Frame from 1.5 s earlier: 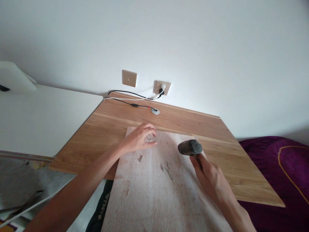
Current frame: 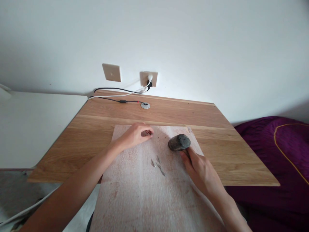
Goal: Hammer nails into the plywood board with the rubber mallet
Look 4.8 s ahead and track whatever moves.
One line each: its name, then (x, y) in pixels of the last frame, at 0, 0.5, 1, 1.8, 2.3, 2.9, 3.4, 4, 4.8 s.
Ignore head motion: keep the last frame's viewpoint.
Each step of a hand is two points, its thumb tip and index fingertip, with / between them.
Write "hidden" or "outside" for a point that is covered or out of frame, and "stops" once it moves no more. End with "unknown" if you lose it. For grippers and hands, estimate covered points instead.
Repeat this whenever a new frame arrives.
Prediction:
rubber mallet: (179, 143) (179, 143) (179, 143) (161, 132) (160, 131) (162, 131) (166, 133) (180, 138) (180, 138)
small metal nail: (158, 159) (158, 159) (158, 159) (158, 159) (158, 159) (158, 159) (158, 159) (158, 146) (159, 133)
left hand: (151, 135)/(152, 136) (151, 135)/(152, 137) (152, 137)/(153, 136) (149, 137)/(158, 128) (149, 137)/(158, 128) (148, 137)/(158, 128) (149, 137)/(157, 126) (158, 162)/(160, 167) (157, 135)/(160, 135)
right hand: (183, 152)/(182, 156) (182, 152)/(182, 156) (181, 152)/(182, 157) (164, 140)/(165, 144) (163, 140)/(165, 144) (163, 140)/(165, 144) (169, 142)/(171, 148) (183, 148)/(183, 152) (183, 147)/(182, 151)

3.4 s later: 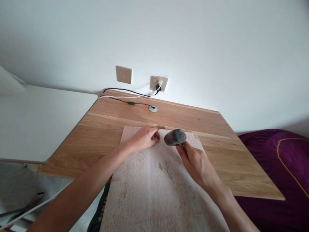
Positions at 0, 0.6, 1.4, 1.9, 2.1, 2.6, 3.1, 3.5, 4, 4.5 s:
rubber mallet: (175, 137) (188, 143) (188, 143) (187, 143) (187, 143) (179, 136) (178, 136) stops
small metal nail: (166, 164) (166, 151) (167, 137) stops
left hand: (157, 140)/(165, 130) (166, 166)/(168, 170) (165, 138)/(168, 139) (164, 140)/(167, 142) (165, 140)/(167, 141) (163, 139)/(171, 133) stops
right hand: (179, 147)/(179, 152) (191, 153)/(190, 157) (190, 153)/(189, 156) (190, 153)/(189, 157) (190, 152)/(189, 156) (182, 146)/(181, 149) (181, 145)/(180, 148) (180, 145)/(180, 149) stops

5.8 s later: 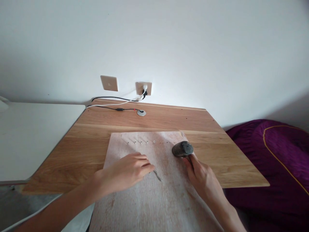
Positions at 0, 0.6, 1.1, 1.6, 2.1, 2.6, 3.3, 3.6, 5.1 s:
rubber mallet: (182, 150) (182, 149) (182, 148) (182, 148) (171, 138) (172, 141) (184, 148) stops
small metal nail: (152, 169) (162, 136) (162, 140) stops
small metal nail: (155, 173) (155, 173) (155, 173) (155, 173) (155, 173) (155, 173) (157, 171) (167, 154) (169, 139)
left hand: (144, 170)/(149, 175) (160, 138)/(163, 139) (158, 142)/(161, 144) (158, 142)/(164, 138) (159, 141)/(165, 135) (158, 141)/(165, 136) (154, 172)/(157, 177) (164, 155)/(166, 156) (166, 141)/(169, 141)
right hand: (185, 159)/(185, 163) (187, 158)/(184, 162) (186, 158)/(185, 162) (188, 156)/(185, 160) (173, 147)/(173, 150) (176, 150)/(175, 154) (187, 158)/(186, 160) stops

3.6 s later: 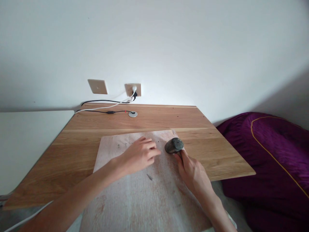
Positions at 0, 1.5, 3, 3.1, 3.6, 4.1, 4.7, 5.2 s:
rubber mallet: (174, 146) (174, 145) (168, 136) (166, 138) (166, 138) (166, 137) (181, 157) (182, 159)
small metal nail: (158, 153) (160, 139) (158, 139) (158, 140) (158, 140) (158, 140) (159, 140) hidden
small metal nail: (150, 177) (150, 177) (150, 177) (150, 177) (150, 177) (150, 177) (158, 153) (163, 138)
left hand: (155, 154)/(157, 156) (158, 140)/(161, 140) (156, 140)/(161, 136) (156, 140)/(161, 135) (155, 140)/(161, 137) (154, 140)/(161, 127) (152, 181)/(155, 182) (163, 141)/(167, 140)
right hand: (178, 156)/(177, 156) (178, 155)/(177, 157) (171, 146)/(170, 148) (170, 146)/(171, 149) (169, 148)/(170, 150) (169, 146)/(169, 148) (184, 169)/(184, 171) (185, 169)/(184, 169)

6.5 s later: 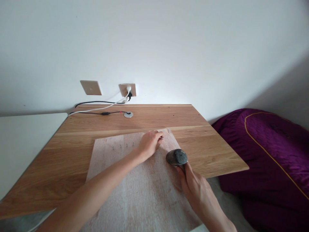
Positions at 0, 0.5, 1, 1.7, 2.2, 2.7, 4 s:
rubber mallet: (177, 158) (174, 134) (171, 134) (169, 134) (181, 155) (168, 165) (217, 147)
plywood board: (138, 180) (138, 180) (138, 180) (138, 180) (138, 180) (138, 180) (198, 160)
left hand: (162, 141)/(164, 141) (160, 141)/(164, 136) (160, 140)/(163, 129) (159, 140)/(163, 128) (155, 142)/(164, 134) (95, 173)/(103, 164) (162, 165)/(167, 157)
right hand: (181, 168)/(178, 170) (177, 143)/(176, 146) (174, 143)/(174, 145) (172, 143)/(173, 146) (176, 165)/(179, 166) (151, 175)/(153, 181) (237, 174)/(235, 168)

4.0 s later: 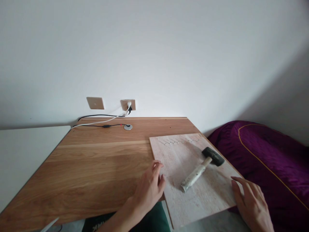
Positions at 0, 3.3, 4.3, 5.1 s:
plywood board: (194, 171) (169, 180) (129, 193) (129, 193)
left hand: (160, 176)/(164, 168) (128, 142)/(129, 141) (110, 147)/(105, 154) (104, 159)/(108, 157)
right hand: (231, 185)/(230, 179) (228, 193)/(229, 193) outside/(102, 231) (123, 184)/(121, 191)

